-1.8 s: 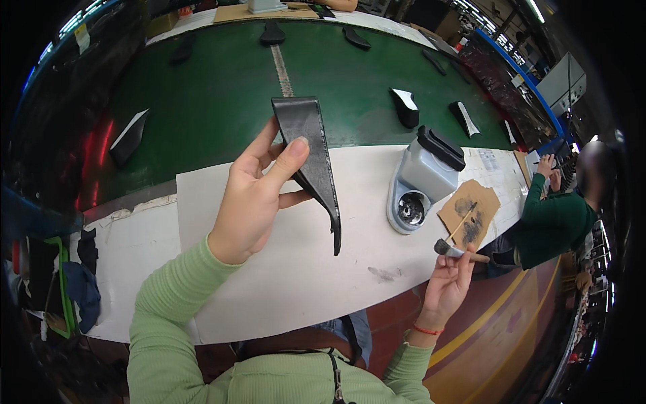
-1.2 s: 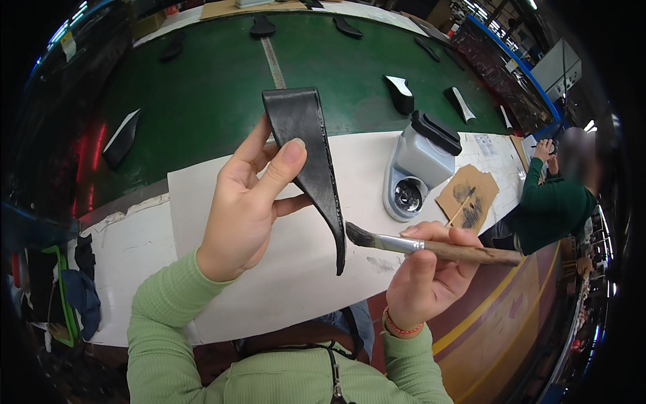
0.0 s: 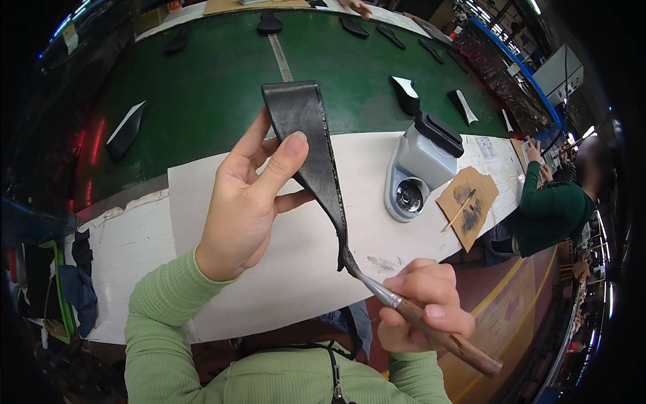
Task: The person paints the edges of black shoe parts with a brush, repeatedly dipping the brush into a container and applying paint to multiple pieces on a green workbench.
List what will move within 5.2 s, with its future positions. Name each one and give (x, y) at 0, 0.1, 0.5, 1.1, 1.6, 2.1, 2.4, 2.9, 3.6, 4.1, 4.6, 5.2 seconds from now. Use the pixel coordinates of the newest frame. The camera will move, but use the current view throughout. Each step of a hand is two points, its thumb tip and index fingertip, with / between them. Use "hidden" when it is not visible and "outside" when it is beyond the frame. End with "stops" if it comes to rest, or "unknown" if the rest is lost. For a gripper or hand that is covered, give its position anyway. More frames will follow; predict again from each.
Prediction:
black and white wedge sole: (306, 151) (306, 151) (306, 148) (309, 147) (305, 147) (309, 138) (311, 104) (315, 87) (322, 98) stops
black and white wedge sole: hidden hidden hidden hidden hidden hidden (67, 167) (67, 167) (67, 167) (67, 167) (76, 163) (96, 98)
wooden-handled paintbrush: (414, 314) (413, 319) (433, 313) (412, 304) (397, 320) (406, 247) (386, 243) (384, 242) (392, 244) (397, 240) (394, 242) (403, 238)
left hand: (302, 135)/(295, 109) (301, 135)/(295, 110) (297, 132)/(293, 107) (300, 136)/(292, 108) (298, 134)/(292, 108) (282, 121)/(297, 111) (284, 90)/(302, 92) (297, 80)/(308, 78) (189, 97)/(189, 93) (79, 177)/(69, 190) (67, 173)/(64, 174) (95, 126)/(99, 122)
right hand: (362, 310)/(427, 306) (359, 315)/(422, 311) (382, 318)/(446, 303) (361, 297)/(417, 297) (352, 307)/(397, 318) (393, 260)/(407, 233) (380, 248)/(388, 230) (381, 245)/(389, 228) (391, 246)/(398, 229) (397, 242)/(404, 227) (393, 245)/(400, 231) (406, 239)/(411, 226)

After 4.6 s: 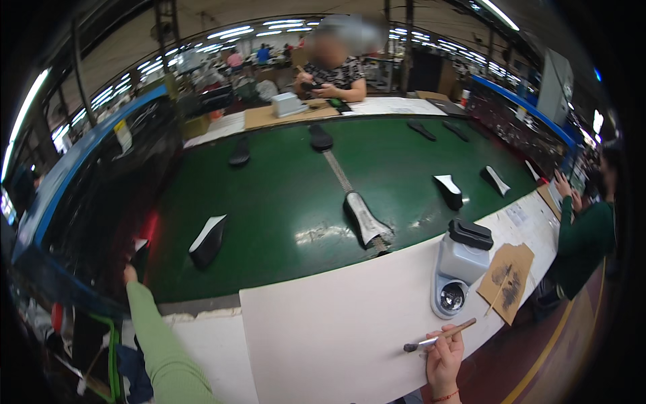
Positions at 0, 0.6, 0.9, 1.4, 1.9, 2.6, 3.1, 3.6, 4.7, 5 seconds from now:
black and white wedge sole: (138, 258) (176, 228) (335, 272) (416, 328) (407, 335) (406, 358) (401, 379) (393, 391) (400, 387) (400, 384)
wooden-handled paintbrush: (441, 336) (448, 332) (501, 301) (477, 286) (474, 287) (474, 352) (488, 336) (512, 335) (509, 335) (519, 341)
left hand: (124, 260)/(121, 258) (162, 235)/(165, 232) (236, 242)/(275, 235) (389, 316)/(401, 307) (390, 324)/(392, 299) (397, 350)/(396, 304) (398, 380)/(412, 324) (396, 397)/(431, 353) (388, 400)/(422, 348) (398, 393)/(432, 346)
right hand: (441, 339)/(446, 326) (451, 332)/(455, 320) (497, 303)/(503, 291) (470, 289)/(482, 276) (467, 290)/(473, 278) (444, 355)/(491, 336) (480, 344)/(506, 303) (507, 337)/(536, 297) (507, 343)/(536, 293) (524, 349)/(549, 300)

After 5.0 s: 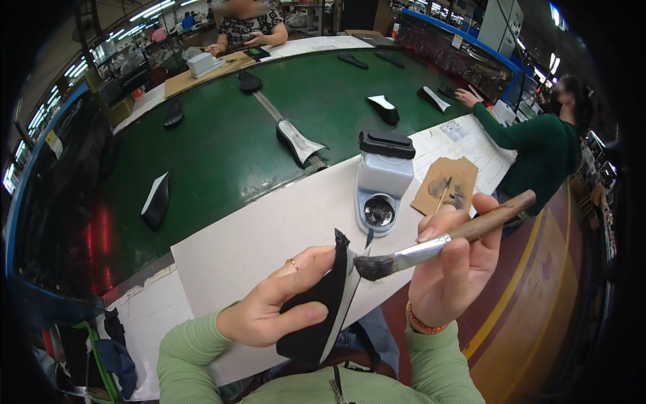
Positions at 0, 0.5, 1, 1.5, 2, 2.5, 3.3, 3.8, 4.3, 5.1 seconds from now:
black and white wedge sole: (323, 305) (323, 295) (316, 293) (308, 295) (303, 298) (293, 298) (279, 300) (275, 303) (271, 304) (266, 308)
wooden-handled paintbrush: (449, 239) (454, 251) (443, 246) (430, 274) (437, 262) (419, 288) (385, 283) (370, 311) (367, 329) (382, 283)
left hand: (321, 316)/(340, 254) (329, 304)/(345, 244) (320, 300)/(338, 244) (315, 306)/(327, 246) (310, 308)/(325, 253) (301, 309)/(311, 248) (287, 310)/(286, 240) (282, 314)/(280, 240) (277, 315)/(276, 243) (279, 320)/(279, 255)
right hand: (455, 247)/(482, 188) (419, 262)/(502, 213) (393, 260)/(472, 203) (380, 278)/(469, 235) (406, 283)/(496, 195) (375, 320)/(473, 216) (343, 281)/(436, 250) (324, 307)/(405, 286) (325, 319)/(373, 303) (351, 300)/(458, 230)

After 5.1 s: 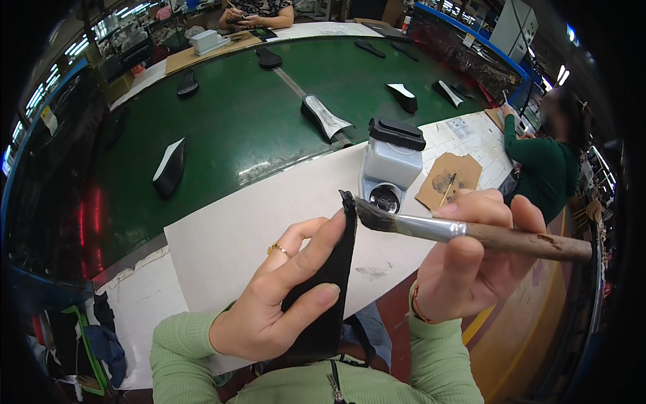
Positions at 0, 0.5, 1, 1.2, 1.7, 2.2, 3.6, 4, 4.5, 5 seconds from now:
black and white wedge sole: (321, 283) (313, 281) (307, 280) (299, 274) (300, 267) (297, 264) hidden (284, 284) (277, 281) (271, 278)
wooden-handled paintbrush: (476, 234) (450, 265) (434, 280) (436, 226) (413, 197) (395, 205) (392, 248) (385, 249) (377, 255) (371, 259)
left hand: (332, 297)/(342, 219) (323, 293)/(327, 212) (316, 287)/(314, 209) (303, 265)/(303, 206) (299, 247)/(311, 222) (298, 247)/(307, 221) unknown
right hand: (452, 253)/(531, 187) (397, 282)/(496, 220) (376, 283)/(444, 229) (425, 239)/(440, 187) (409, 198)/(423, 182) (395, 202)/(399, 188) (362, 258)/(445, 200) (351, 260)/(434, 201) (344, 268)/(421, 211) (338, 272)/(406, 211)

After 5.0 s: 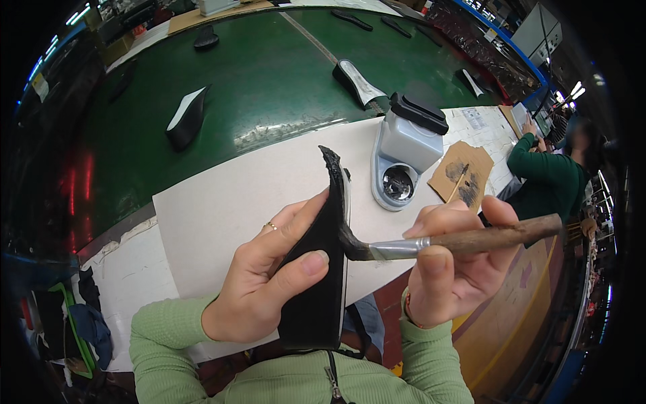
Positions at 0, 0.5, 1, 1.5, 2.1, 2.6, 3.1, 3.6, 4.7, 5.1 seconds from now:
black and white wedge sole: (314, 261) (307, 255) (301, 247) (304, 241) (313, 222) (323, 231) (317, 235) (311, 232) (295, 219) (292, 219)
wooden-handled paintbrush: (450, 242) (440, 253) (434, 270) (453, 187) (428, 178) (409, 202) (439, 221) (429, 220) (418, 243) (418, 216)
left hand: (323, 260)/(331, 199) (312, 258)/(318, 192) (302, 252)/(304, 186) (293, 216)/(313, 195) (309, 213)/(321, 202) (314, 239)/(328, 206) (314, 255)/(329, 210) (311, 252)/(322, 203) (296, 245)/(298, 189) (293, 250)/(289, 189)
right hand: (408, 256)/(491, 194) (403, 267)/(477, 204) (390, 284)/(466, 218) (452, 188)/(473, 165) (420, 180)/(437, 165) (422, 197)/(425, 163) (436, 231)/(479, 181) (427, 228)/(466, 174) (418, 245)/(454, 180) (417, 219)/(457, 163)

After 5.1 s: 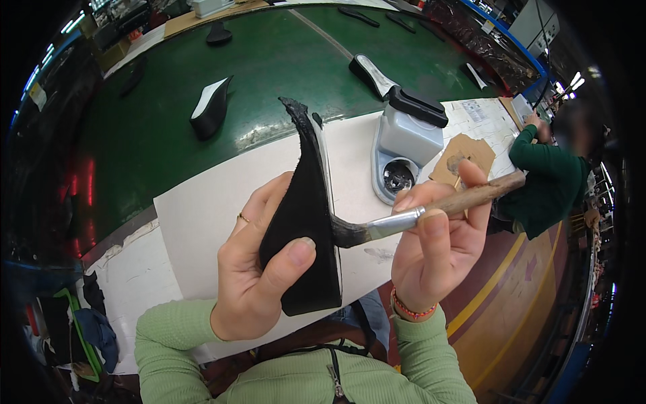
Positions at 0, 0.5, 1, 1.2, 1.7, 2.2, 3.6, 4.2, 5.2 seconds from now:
black and white wedge sole: (303, 217) (298, 213) (293, 209) (292, 207) (288, 206) (291, 210) (323, 257) (326, 269) (321, 245)
wooden-handled paintbrush: (430, 211) (427, 224) (424, 233) (424, 238) (424, 253) (429, 269) (466, 311) (498, 316) (469, 219)
right hand: (430, 215)/(467, 157) (421, 231)/(462, 164) (412, 244)/(457, 171) (410, 249)/(458, 175) (404, 267)/(459, 192) (393, 285)/(467, 218) (393, 342)/(465, 300) (408, 344)/(474, 290) (451, 257)/(459, 131)

